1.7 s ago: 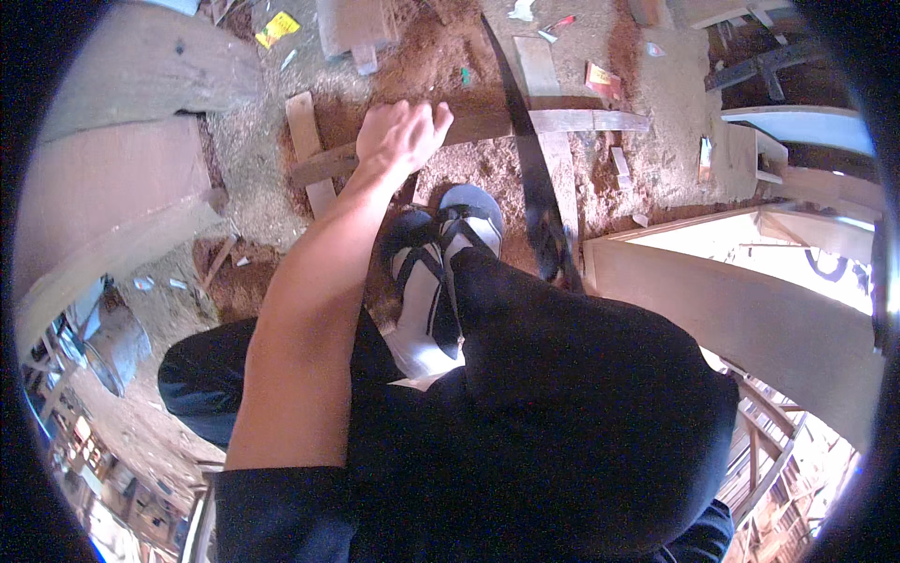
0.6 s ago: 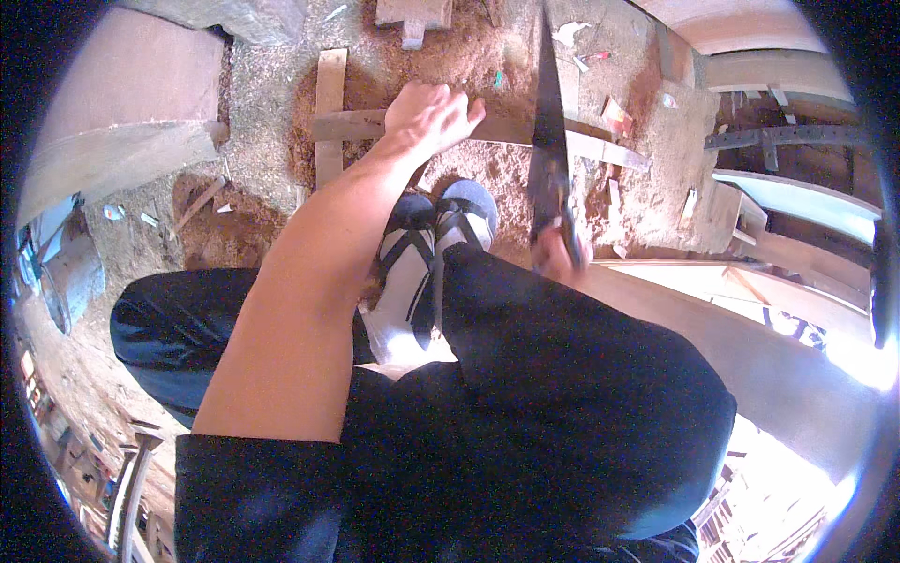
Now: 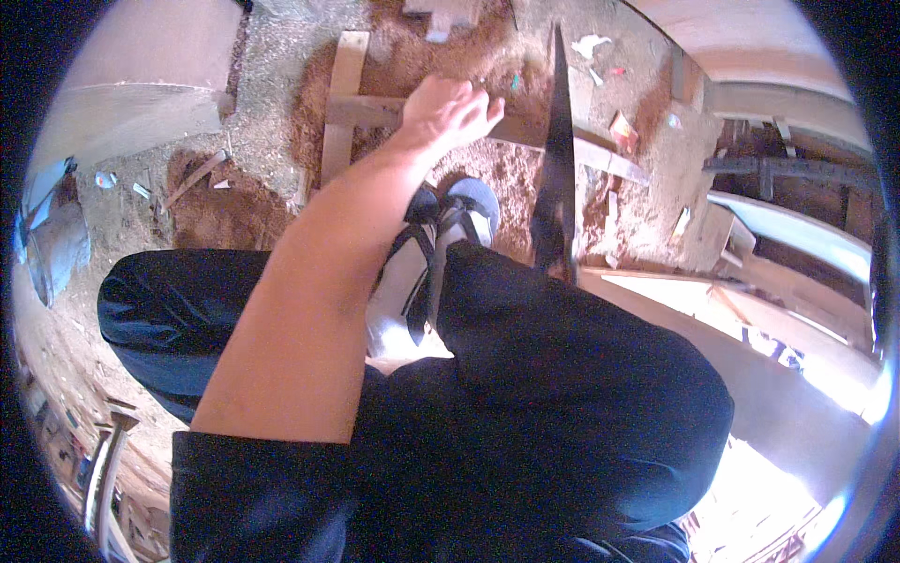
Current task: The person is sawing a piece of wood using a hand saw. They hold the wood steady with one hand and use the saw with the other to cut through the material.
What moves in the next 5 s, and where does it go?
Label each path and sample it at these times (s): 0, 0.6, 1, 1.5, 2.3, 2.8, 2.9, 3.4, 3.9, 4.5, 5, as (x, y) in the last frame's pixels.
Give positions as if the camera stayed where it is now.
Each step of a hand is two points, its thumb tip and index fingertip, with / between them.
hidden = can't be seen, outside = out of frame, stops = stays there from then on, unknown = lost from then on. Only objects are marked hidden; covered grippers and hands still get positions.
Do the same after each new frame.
hand saw with dark handle: (558, 176) (554, 175) (558, 174) (551, 158) (547, 171) (551, 182) (551, 172) (551, 215) (559, 183) (567, 172) (571, 168)
long curved piece of wood: (499, 125) (492, 127) (492, 124) (493, 121) (507, 133) (512, 124) (514, 110) (507, 123) (512, 126) stops
left hand: (496, 102)/(459, 115) (493, 106)/(459, 118) (491, 102)/(463, 118) (483, 100)/(455, 113) (483, 97)/(448, 113) (481, 85)/(445, 95) (480, 82)/(444, 91) (484, 89)/(445, 97) stops
right hand: (554, 238)/(552, 236) (556, 237)/(556, 235) (567, 220)/(565, 220) (552, 229)/(547, 232) (530, 266)/(526, 267) (534, 267)/(534, 256) (530, 261)/(526, 256) (545, 303)/(541, 296) (536, 282)/(530, 278) (541, 274)/(537, 268) (544, 269)/(538, 264)

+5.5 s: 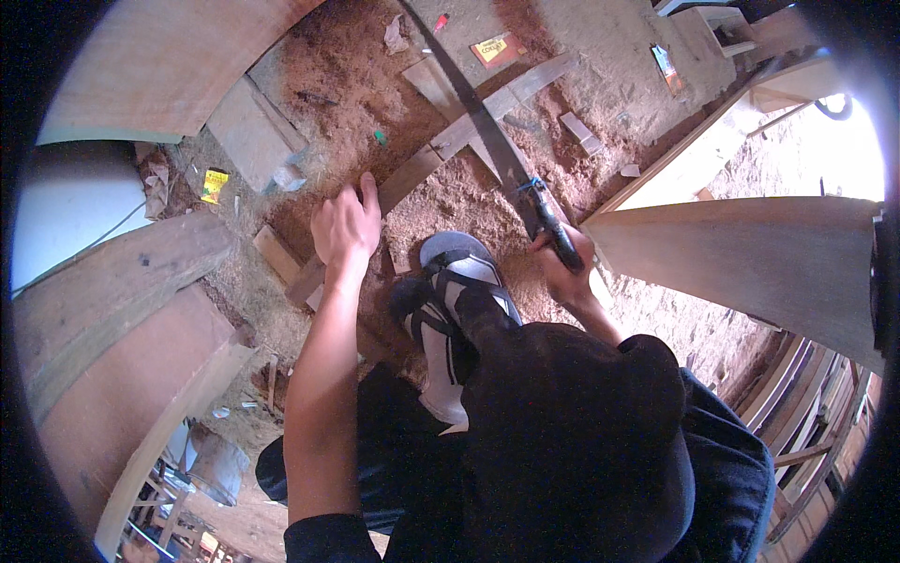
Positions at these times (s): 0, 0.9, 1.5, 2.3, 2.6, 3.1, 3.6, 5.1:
hand saw with dark handle: (496, 144) (510, 120) (505, 113) (541, 80) (523, 99) (454, 150) (475, 187) (469, 189)
right hand: (541, 251)/(539, 247) (547, 229)/(542, 228) (545, 216)/(540, 216) (558, 190)/(554, 191) (545, 216)/(540, 218) (513, 250)/(514, 247) (523, 267)/(522, 270) (527, 280)/(523, 272)

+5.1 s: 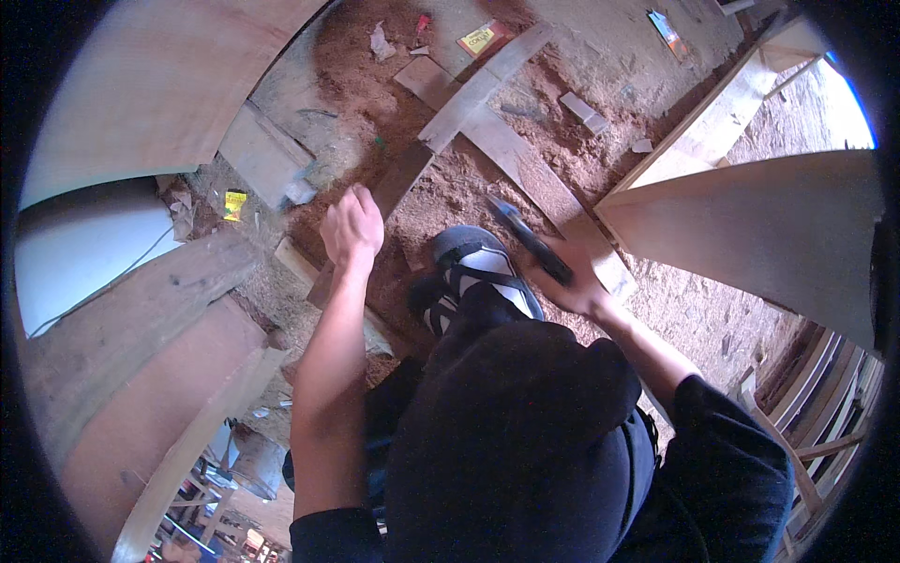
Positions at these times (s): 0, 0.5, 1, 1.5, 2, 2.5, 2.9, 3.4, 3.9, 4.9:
hand saw with dark handle: (468, 184) (475, 189) (476, 183) (434, 149) (460, 174) (488, 196) (502, 207) (500, 200) (474, 190) (463, 175)
long curved piece of wood: (408, 165) (418, 167) stops
left hand: (360, 186)/(359, 201) (365, 186)/(363, 202) (366, 188)/(364, 205) (364, 196)/(361, 205) (369, 187)/(366, 207) (372, 185)/(366, 204) (384, 178)/(368, 194) (388, 176)/(370, 195) (383, 180)/(367, 199) (385, 187)/(371, 210)
right hand: (535, 270)/(531, 262) (533, 271)/(530, 259) (538, 272)/(540, 261) (496, 232)/(501, 227) (516, 261)/(522, 251) (549, 285)/(548, 277) (566, 297)/(562, 277) (557, 286)/(553, 273) (545, 285)/(541, 267) (518, 258)/(524, 251)

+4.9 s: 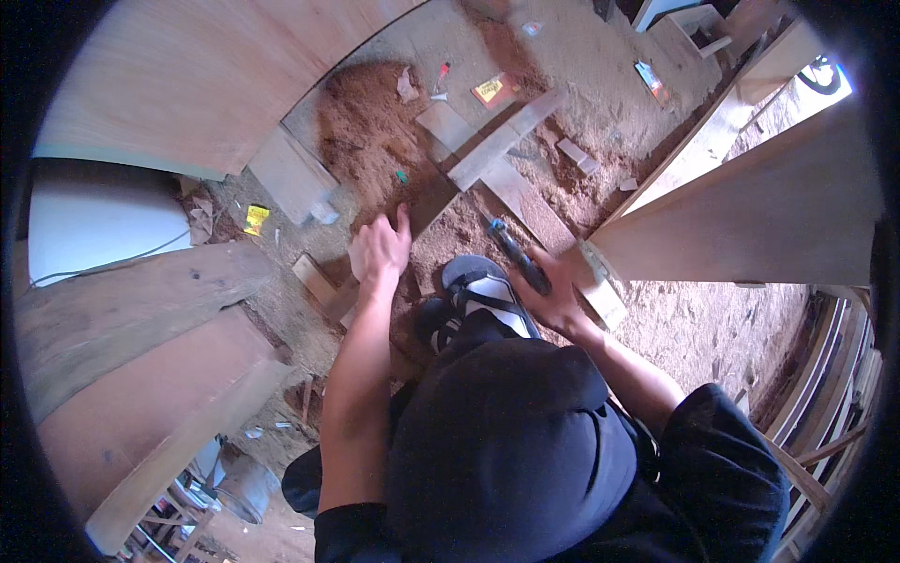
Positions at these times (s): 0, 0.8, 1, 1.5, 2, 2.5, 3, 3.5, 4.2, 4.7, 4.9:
hand saw with dark handle: (472, 203) (466, 183) (503, 228) (513, 230) (504, 224) (499, 222) (505, 237) (513, 224) (498, 213) (502, 220) (503, 221)
left hand: (402, 210)/(385, 233) (402, 203)/(385, 229) (405, 204)/(389, 226) (405, 201)/(390, 223) (405, 194)/(388, 223) (398, 190)/(381, 223) (394, 189)/(377, 220) (394, 192)/(374, 217) (416, 210)/(391, 224) (419, 215)/(391, 225) (420, 217)/(391, 225)
right hand: (520, 278)/(525, 272) (521, 270)/(523, 266) (560, 309)/(553, 294) (561, 307)/(558, 282) (556, 304)/(557, 284) (558, 300)/(554, 279) (572, 326)/(571, 316) (592, 305)/(590, 300) (561, 296)/(560, 291) (563, 301)/(558, 271) (563, 304)/(557, 278)

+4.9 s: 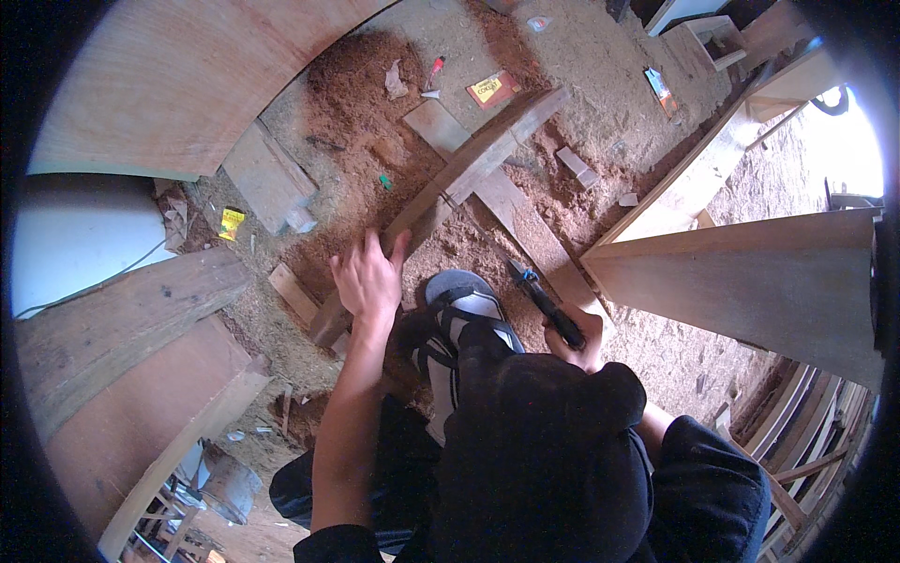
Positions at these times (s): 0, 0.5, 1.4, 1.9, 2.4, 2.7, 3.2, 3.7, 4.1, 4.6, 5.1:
hand saw with dark handle: (492, 242) (479, 240) (482, 235) (478, 230) (475, 227) (474, 225) (475, 219) (477, 235) (472, 224) (485, 241) (475, 230)
long curved piece of wood: (432, 203) (432, 206) (419, 200) (417, 203) (418, 199) (417, 199) (413, 190) (417, 196) stops
left hand: (403, 235)/(373, 241) (405, 237)/(374, 238) (404, 234)/(374, 215) (385, 230)/(372, 217) (416, 232)/(388, 209) (410, 232)/(383, 213) (398, 219)/(371, 204) (409, 228)/(380, 213) stops
right hand: (551, 333)/(547, 306) (541, 327)/(540, 317) (537, 320)/(540, 313) (522, 312)/(539, 327) (530, 311)/(532, 305) (531, 309)/(534, 300) (541, 300)/(544, 293) (534, 312)/(536, 306) (533, 311)/(533, 304) (549, 322)/(549, 317) (535, 312)/(538, 308)

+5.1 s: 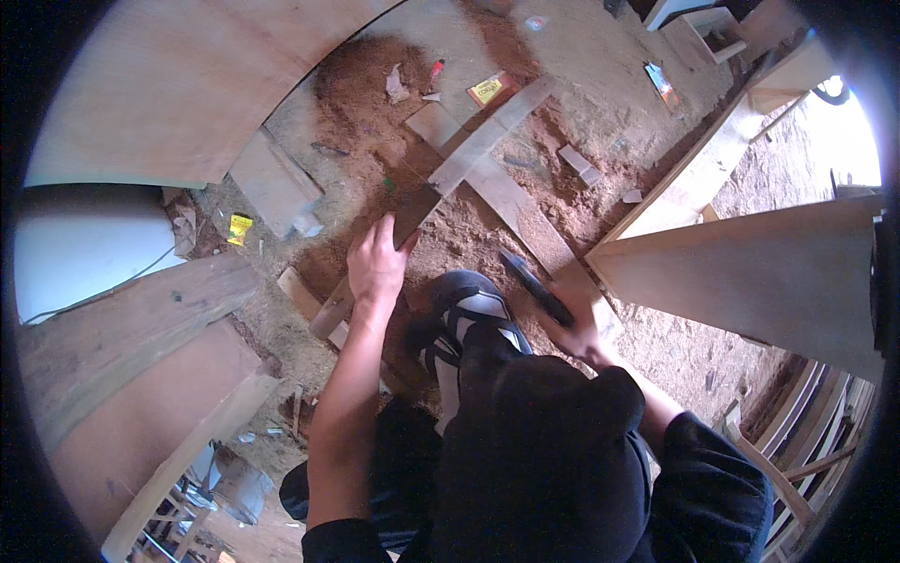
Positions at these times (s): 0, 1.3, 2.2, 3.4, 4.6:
hand saw with dark handle: (480, 229) (477, 217) (472, 229) (471, 207) (473, 224)
right hand: (540, 310)/(543, 307) (540, 298)/(545, 293) (526, 316)/(528, 303) (532, 273)/(536, 270) (535, 303)/(537, 292)

